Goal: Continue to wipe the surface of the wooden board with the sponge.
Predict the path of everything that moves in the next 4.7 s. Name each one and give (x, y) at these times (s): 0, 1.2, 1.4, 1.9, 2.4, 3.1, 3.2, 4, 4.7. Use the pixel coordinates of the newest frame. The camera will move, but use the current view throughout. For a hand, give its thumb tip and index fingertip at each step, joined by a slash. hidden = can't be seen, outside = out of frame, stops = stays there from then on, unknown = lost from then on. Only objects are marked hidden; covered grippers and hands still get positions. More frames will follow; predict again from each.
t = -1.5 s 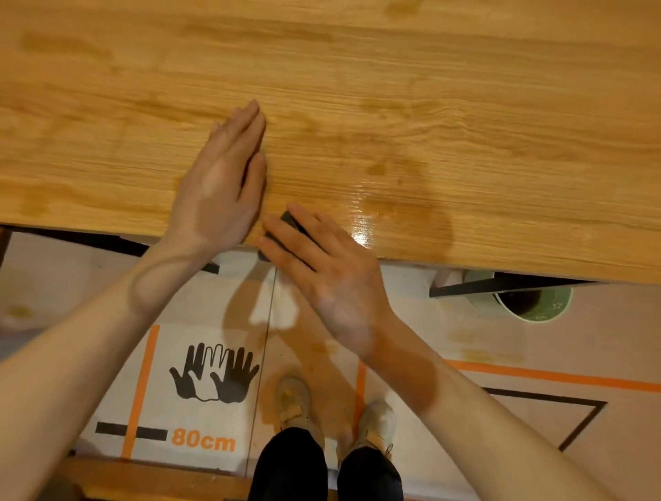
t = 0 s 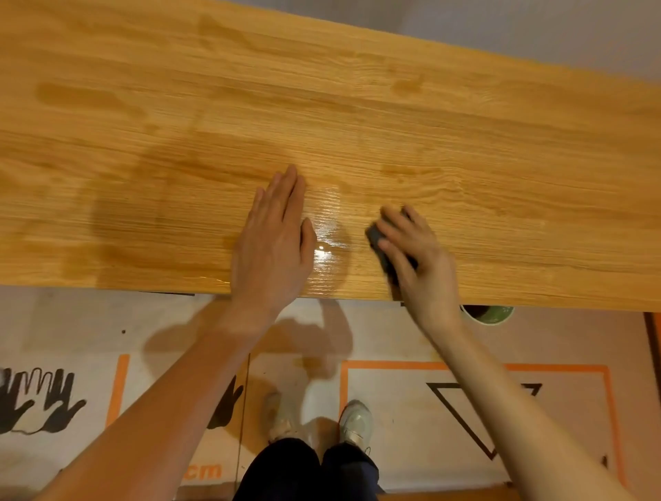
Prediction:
dark gray sponge: (387, 249) (346, 158) (394, 183) (332, 169) (339, 145) (374, 122) (431, 132) (361, 105) (311, 72)
left hand: (303, 214)/(294, 175) (295, 201)/(287, 163) (276, 152)/(264, 114) (276, 154)/(265, 115) (277, 154)/(267, 115) (278, 156)/(266, 120) (278, 156)/(266, 120) (268, 87)/(258, 52) (270, 88)/(260, 57)
right hand: (384, 239)/(378, 218) (341, 164)/(340, 141) (390, 193)/(385, 173) (329, 194)/(324, 159) (331, 165)/(336, 133) (369, 133)/(369, 114) (428, 131)/(432, 114) (354, 115)/(355, 97) (310, 77)/(312, 59)

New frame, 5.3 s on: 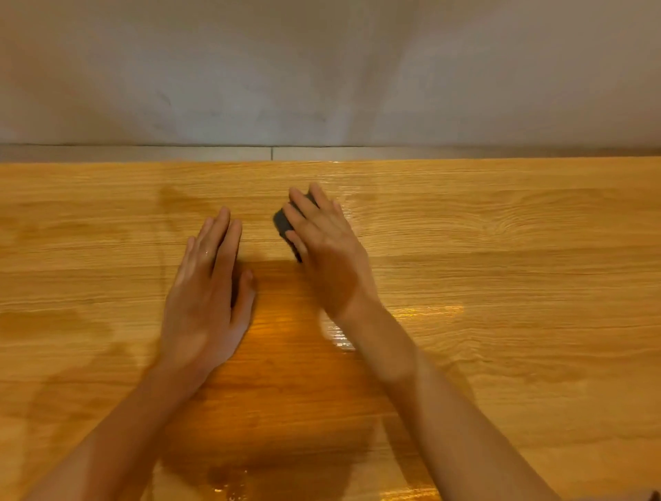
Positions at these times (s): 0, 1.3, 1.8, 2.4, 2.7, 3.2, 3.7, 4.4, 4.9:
dark gray sponge: (293, 220) (304, 158) (318, 156) (359, 153) (320, 156) (250, 162) (173, 244) (216, 186) (248, 198)
left hand: (244, 266)/(232, 221) (245, 263)/(230, 219) (246, 262)/(231, 217) (166, 263)/(153, 220) (98, 269)/(78, 228) (94, 268)/(76, 224) (92, 267)/(75, 224) (93, 268)/(69, 224) (93, 269)/(71, 229)
right hand: (295, 228)/(290, 204) (305, 153)/(305, 140) (326, 137)/(339, 148) (366, 135)/(379, 151) (202, 138)/(231, 145) (238, 148)/(247, 147) (170, 270)/(157, 238) (215, 194)/(222, 163) (237, 203)/(250, 174)

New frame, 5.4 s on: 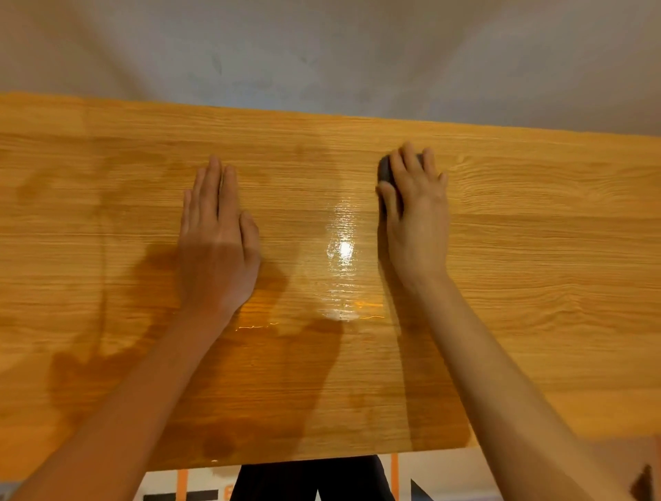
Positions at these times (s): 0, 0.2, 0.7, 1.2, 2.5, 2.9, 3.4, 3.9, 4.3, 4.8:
dark gray sponge: (396, 174) (391, 233) (423, 250) (336, 249) (463, 334) (399, 332) (303, 366) (311, 383) (445, 411) (463, 436)
left hand: (234, 208)/(219, 166) (234, 207)/(219, 165) (245, 213)/(227, 172) (254, 300)/(234, 253) (255, 299)/(233, 253) (251, 361)/(235, 312) (253, 360)/(235, 309) (251, 359)/(230, 311) (253, 359)/(230, 311) (227, 382)/(207, 338)
right hand: (390, 180)/(397, 151) (390, 245)/(387, 212) (420, 265)/(421, 232) (333, 264)/(328, 236) (459, 336)/(459, 307) (397, 346)/(393, 314) (294, 385)/(296, 354) (301, 398)/(307, 369) (440, 409)/(455, 382) (474, 436)/(469, 404)

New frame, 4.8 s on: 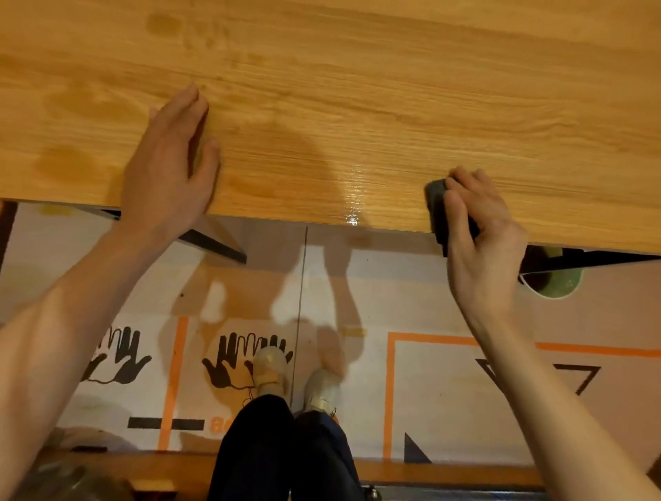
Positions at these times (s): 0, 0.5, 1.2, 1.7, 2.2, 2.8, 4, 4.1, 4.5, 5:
dark gray sponge: (446, 211) (387, 223) (366, 217) (180, 203) (149, 190) (261, 124) (172, 129) (145, 166) (210, 99) (186, 63)
left hand: (211, 131)/(195, 91) (208, 131)/(198, 94) (204, 131)/(197, 92) (92, 104)/(86, 65) (88, 99)/(84, 61) (94, 105)/(86, 62) (88, 105)/(86, 64) (90, 105)/(87, 66) (95, 107)/(93, 67) (91, 42)/outside
right hand: (456, 196)/(453, 180) (394, 243)/(385, 194) (371, 235)/(372, 201) (214, 221)/(192, 181) (145, 210)/(153, 172) (258, 118)/(275, 94) (162, 133)/(166, 99) (136, 185)/(138, 146) (201, 113)/(206, 83) (177, 78)/(180, 49)

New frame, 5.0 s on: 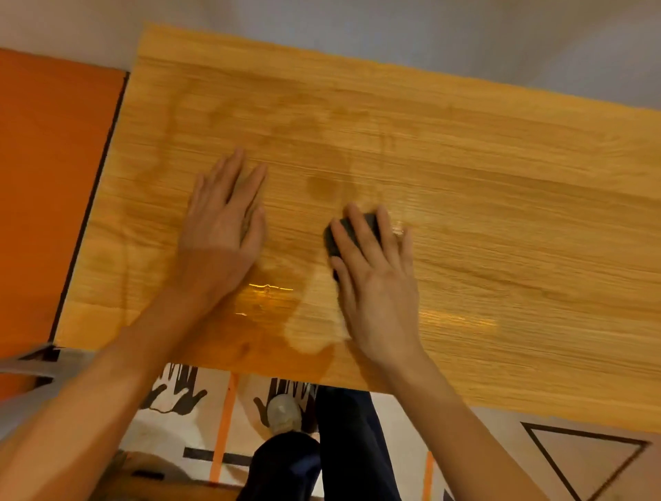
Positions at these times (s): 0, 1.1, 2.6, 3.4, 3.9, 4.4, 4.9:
dark gray sponge: (349, 238) (341, 189) (326, 103) (432, 67) (373, 57) (320, 52) (324, 64)
left hand: (257, 205)/(257, 161) (258, 189)/(258, 148) (247, 111)/(247, 78) stops
right hand: (341, 255)/(341, 220) (341, 203)/(337, 169) (314, 110)/(327, 89) (433, 63)/(443, 46) (375, 58)/(379, 39) (320, 49)/(325, 35) (332, 29)/(346, 50)

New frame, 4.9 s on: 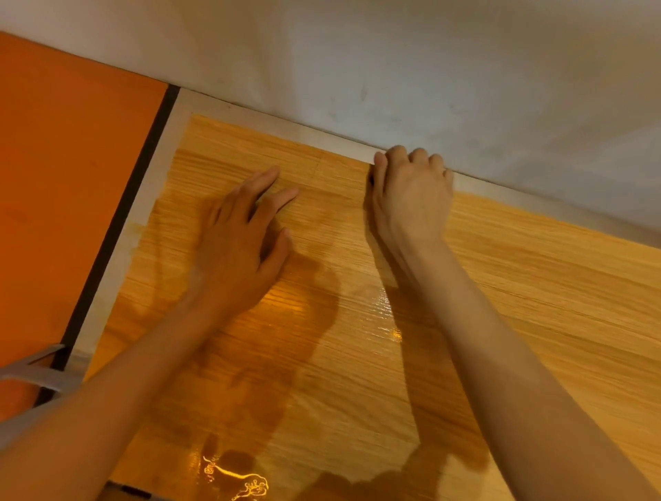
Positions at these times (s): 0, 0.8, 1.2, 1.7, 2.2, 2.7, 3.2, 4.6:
dark gray sponge: (373, 175) (256, 128) (381, 168) (318, 162) (263, 155) (257, 155) (375, 252) (233, 333)
left hand: (287, 227)/(290, 189) (199, 252)/(190, 204) (201, 249)/(190, 201) (196, 249)/(187, 202) (197, 247)/(188, 199) (181, 273)/(180, 225) (172, 292)/(170, 243) (160, 355)/(159, 301)
right hand: (387, 149)/(398, 159) (239, 119)/(267, 125) (376, 163)/(390, 152) (312, 168)/(326, 137) (254, 157)/(266, 132) (247, 162)/(255, 136) (367, 267)/(376, 234) (214, 347)/(224, 308)

